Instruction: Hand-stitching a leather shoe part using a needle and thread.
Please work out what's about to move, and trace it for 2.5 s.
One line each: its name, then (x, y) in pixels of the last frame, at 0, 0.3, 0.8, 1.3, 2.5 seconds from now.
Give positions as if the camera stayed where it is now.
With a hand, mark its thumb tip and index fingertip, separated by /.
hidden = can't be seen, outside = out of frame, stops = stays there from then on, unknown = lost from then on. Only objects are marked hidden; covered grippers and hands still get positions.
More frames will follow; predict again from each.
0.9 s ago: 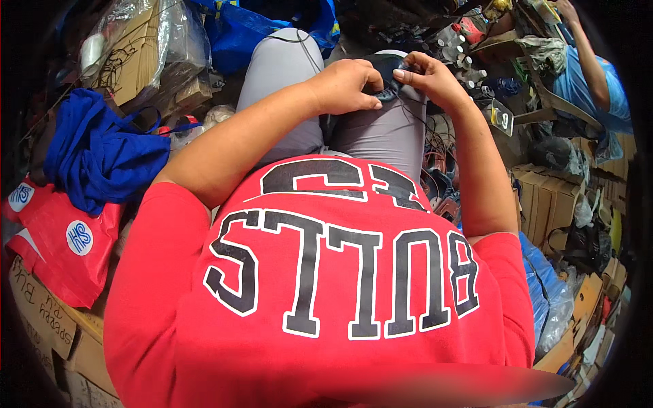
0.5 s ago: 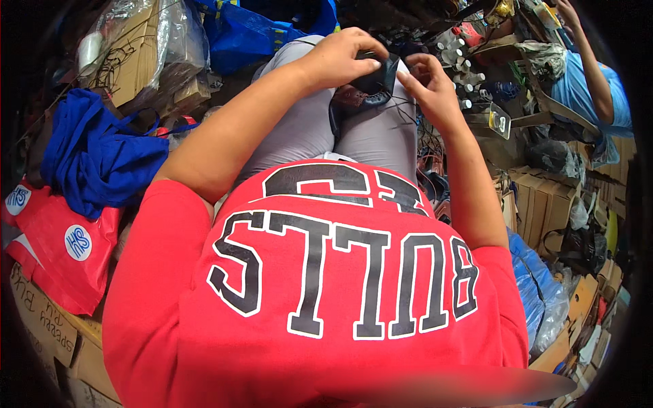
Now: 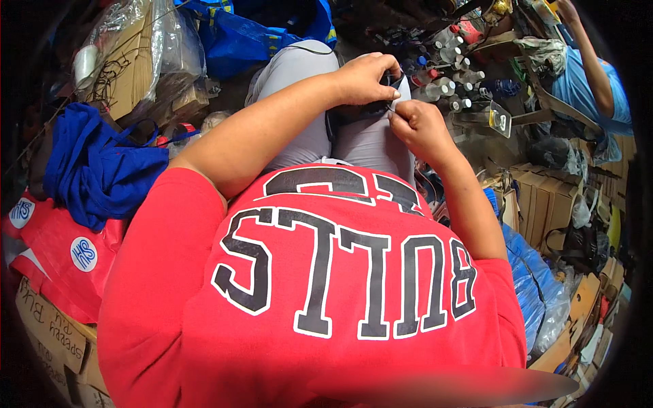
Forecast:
needle with black thread: (392, 110) (400, 105) (394, 103) (388, 94) (376, 88)
left hand: (394, 95)/(395, 74) (390, 90)/(390, 75) (373, 86)/(391, 78) (378, 85)/(394, 78) (331, 73)/(351, 67)
right hand: (390, 114)/(404, 120) (416, 123)/(413, 115) (410, 111)/(400, 97) (405, 104)/(396, 94) (397, 116)/(388, 98)

